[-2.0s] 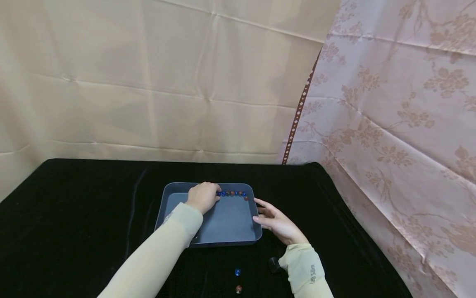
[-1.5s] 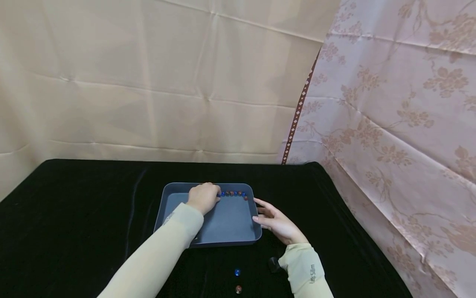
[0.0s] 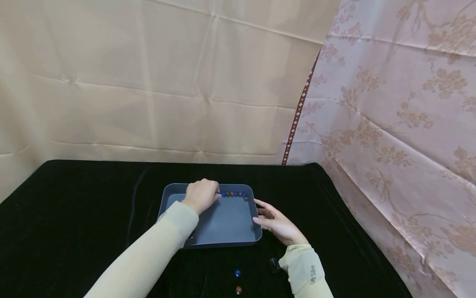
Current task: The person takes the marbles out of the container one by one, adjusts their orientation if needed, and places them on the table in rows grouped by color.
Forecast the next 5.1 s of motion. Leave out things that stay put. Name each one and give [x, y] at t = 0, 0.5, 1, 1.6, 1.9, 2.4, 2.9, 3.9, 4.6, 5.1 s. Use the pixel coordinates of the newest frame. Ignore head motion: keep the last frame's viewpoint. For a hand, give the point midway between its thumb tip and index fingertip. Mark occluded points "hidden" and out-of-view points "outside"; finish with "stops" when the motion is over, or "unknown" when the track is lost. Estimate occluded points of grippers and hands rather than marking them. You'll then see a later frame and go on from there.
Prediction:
blue glass marble: hidden hidden hidden [224, 194] [227, 196] [230, 203] [231, 211] [233, 223] [227, 234] [229, 248]
left hand: [220, 196] [222, 191] [225, 193] [228, 195] [231, 198] [233, 206] [235, 213] [238, 227] [232, 239] [232, 252]

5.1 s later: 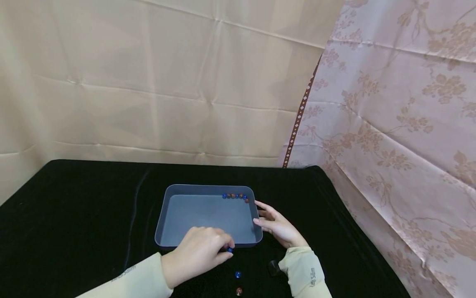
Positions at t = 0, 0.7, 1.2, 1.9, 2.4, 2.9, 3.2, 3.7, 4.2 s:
blue glass marble: [230, 249] [226, 268] [224, 273] stops
left hand: [233, 253] [232, 273] [230, 278] stops

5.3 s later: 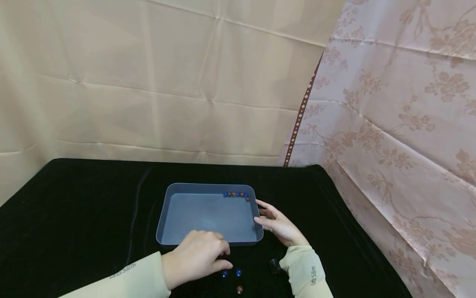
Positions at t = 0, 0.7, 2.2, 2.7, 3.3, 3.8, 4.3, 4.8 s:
left hand: [231, 263] [235, 243] [235, 199] [233, 190] [230, 187] [226, 188] [226, 192] [228, 195]

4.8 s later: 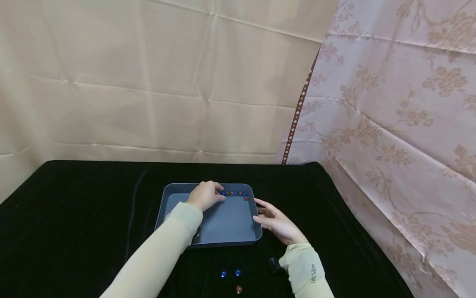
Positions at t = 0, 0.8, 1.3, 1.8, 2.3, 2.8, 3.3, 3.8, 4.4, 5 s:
blue glass marble: [224, 194] [224, 193] [225, 194] [225, 194] [223, 193] [222, 184] [225, 180] [229, 175] [227, 179] [225, 193]
left hand: [225, 194] [226, 195] [227, 197] [226, 199] [226, 195] [225, 186] [229, 182] [234, 176] [232, 181] [229, 194]

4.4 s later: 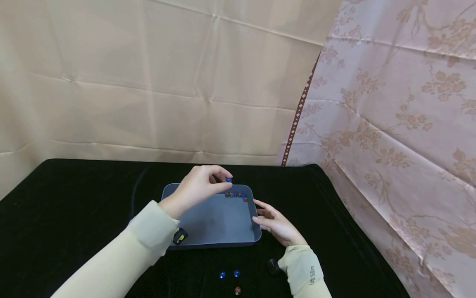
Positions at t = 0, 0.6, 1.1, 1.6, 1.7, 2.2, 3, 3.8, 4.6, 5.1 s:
blue glass marble: [228, 180] [226, 194] [224, 209] [220, 221] [219, 225] [217, 235] [215, 249] [212, 258] [209, 270] [207, 273]
left hand: [233, 182] [230, 195] [228, 211] [224, 224] [224, 227] [222, 237] [220, 250] [217, 261] [213, 274] [211, 276]

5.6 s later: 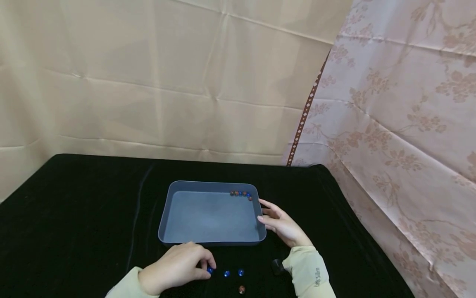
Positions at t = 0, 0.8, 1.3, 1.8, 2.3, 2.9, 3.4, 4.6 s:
left hand: [214, 274] [214, 275] [215, 275] [219, 262] [224, 232] [231, 211] [238, 197] [236, 191]

